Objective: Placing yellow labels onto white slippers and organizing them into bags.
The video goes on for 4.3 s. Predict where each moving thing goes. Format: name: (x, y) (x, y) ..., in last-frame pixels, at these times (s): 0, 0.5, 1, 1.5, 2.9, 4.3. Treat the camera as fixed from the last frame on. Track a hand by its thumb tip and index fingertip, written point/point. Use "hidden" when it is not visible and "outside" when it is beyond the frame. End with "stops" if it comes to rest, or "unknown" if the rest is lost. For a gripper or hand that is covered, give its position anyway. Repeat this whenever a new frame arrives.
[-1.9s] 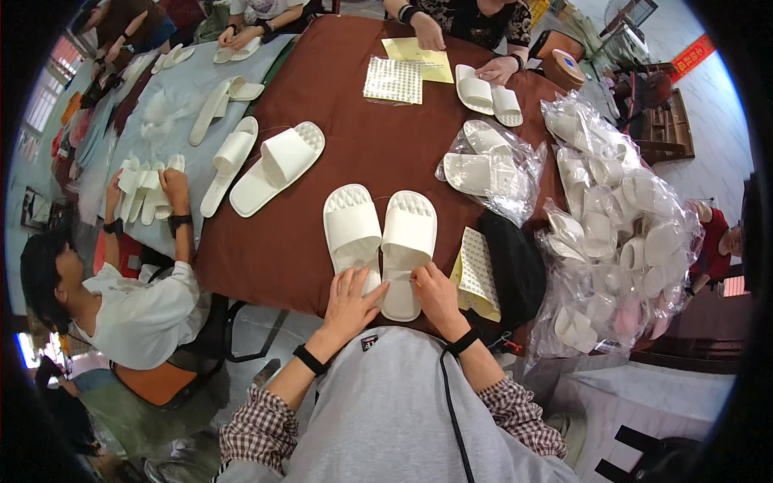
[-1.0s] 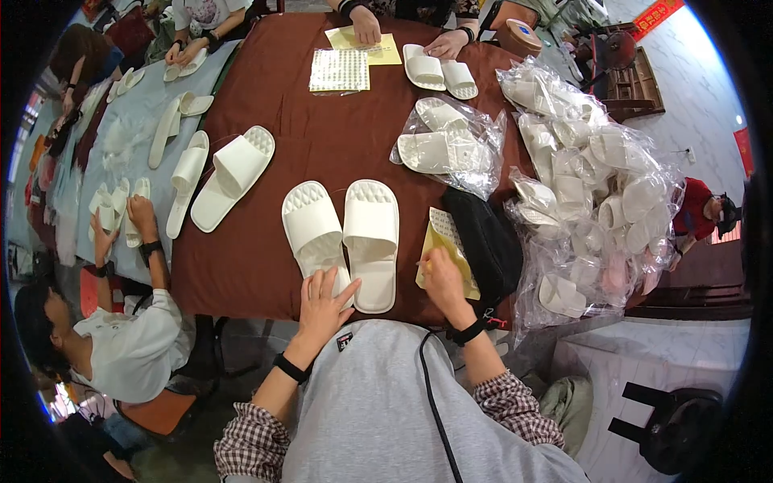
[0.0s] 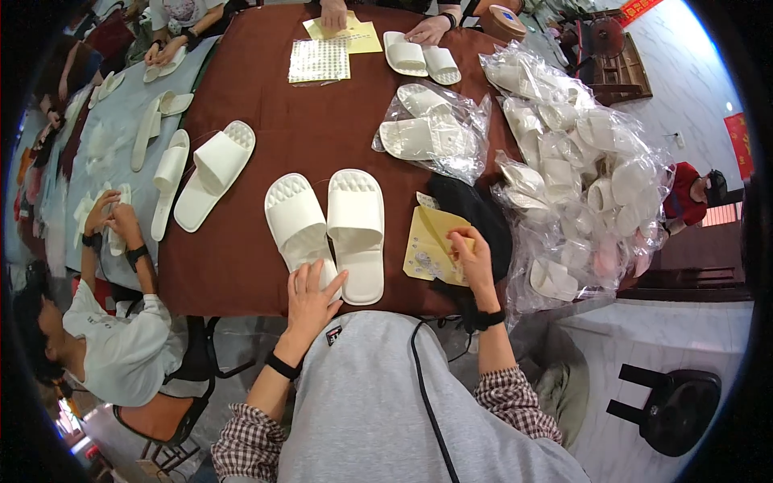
small rolled yellow label strip: (464, 245) (405, 306) (370, 290) (353, 287) (342, 297) (369, 281)
left hand: (338, 302)/(346, 273) (337, 294)/(338, 271) (371, 307)/(379, 276) (346, 296)/(344, 281) (341, 304)/(339, 291) (366, 289)/(371, 278)
right hand: (449, 237)/(447, 237) (396, 324)/(393, 275) (370, 297)/(359, 283) (363, 299)/(363, 275) (372, 270)/(372, 266) (390, 270)/(380, 253)

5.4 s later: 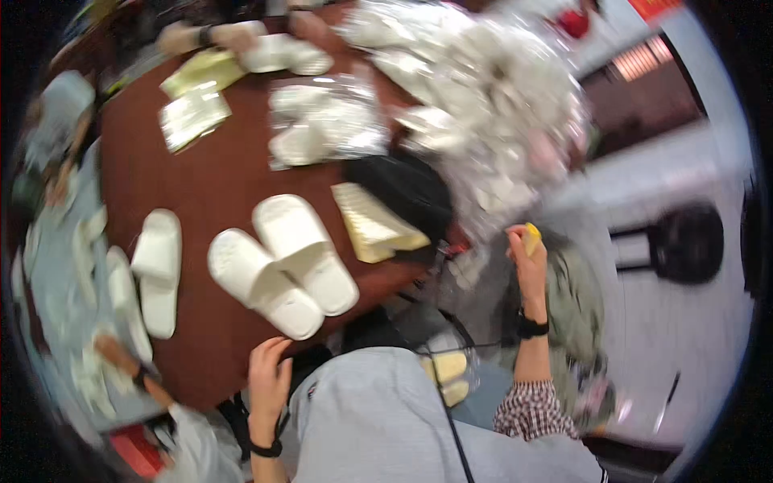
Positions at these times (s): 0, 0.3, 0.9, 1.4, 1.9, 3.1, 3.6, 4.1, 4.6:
small rolled yellow label strip: (531, 238) (508, 376) (466, 443) (440, 466) (397, 474) (440, 449) (442, 450) (437, 443) (461, 427)
left hand: (287, 362)/(286, 344) (267, 336)/(267, 316) (252, 300)/(260, 272) (246, 291)/(255, 260) (250, 284)/(266, 258) (260, 289)/(270, 261) (260, 289)/(273, 259) (267, 293)/(277, 263) (273, 298)/(282, 269)
right hand: (513, 234)/(510, 237) (500, 377)/(506, 379) (458, 439)/(464, 444) (429, 462)/(428, 466) (385, 471)/(393, 477) (434, 452)/(442, 455) (435, 455)/(443, 457) (428, 445)/(431, 449) (452, 428)/(456, 430)

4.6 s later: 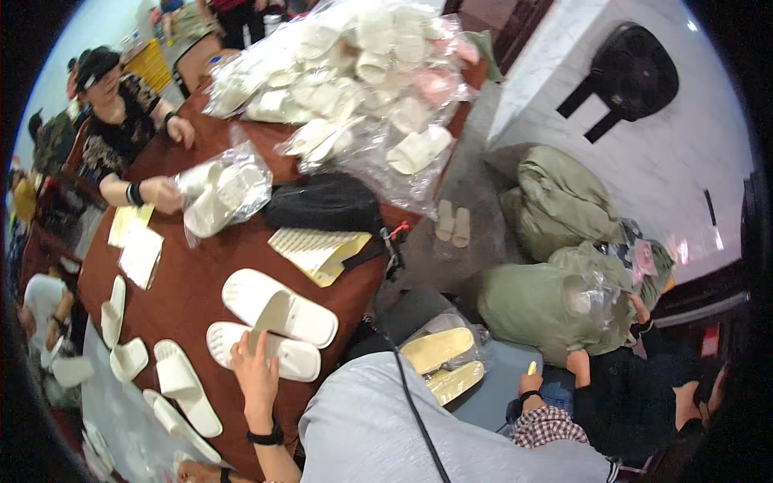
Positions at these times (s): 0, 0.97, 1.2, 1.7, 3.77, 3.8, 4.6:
small rolled yellow label strip: (531, 368) (406, 346) (422, 331) (405, 232) (288, 361) (286, 360) (304, 305)
left hand: (273, 362)/(263, 335) (279, 368)/(267, 335) (278, 371)/(265, 336) (290, 368)/(271, 336) (306, 373)/(290, 366) (306, 374)/(290, 366) (306, 375)/(285, 357)
right hand: (523, 374)/(530, 373) (401, 350)/(405, 342) (412, 330)/(410, 328) (396, 233)/(395, 228) (293, 349)/(287, 348) (293, 349)/(286, 347) (309, 315)/(302, 306)

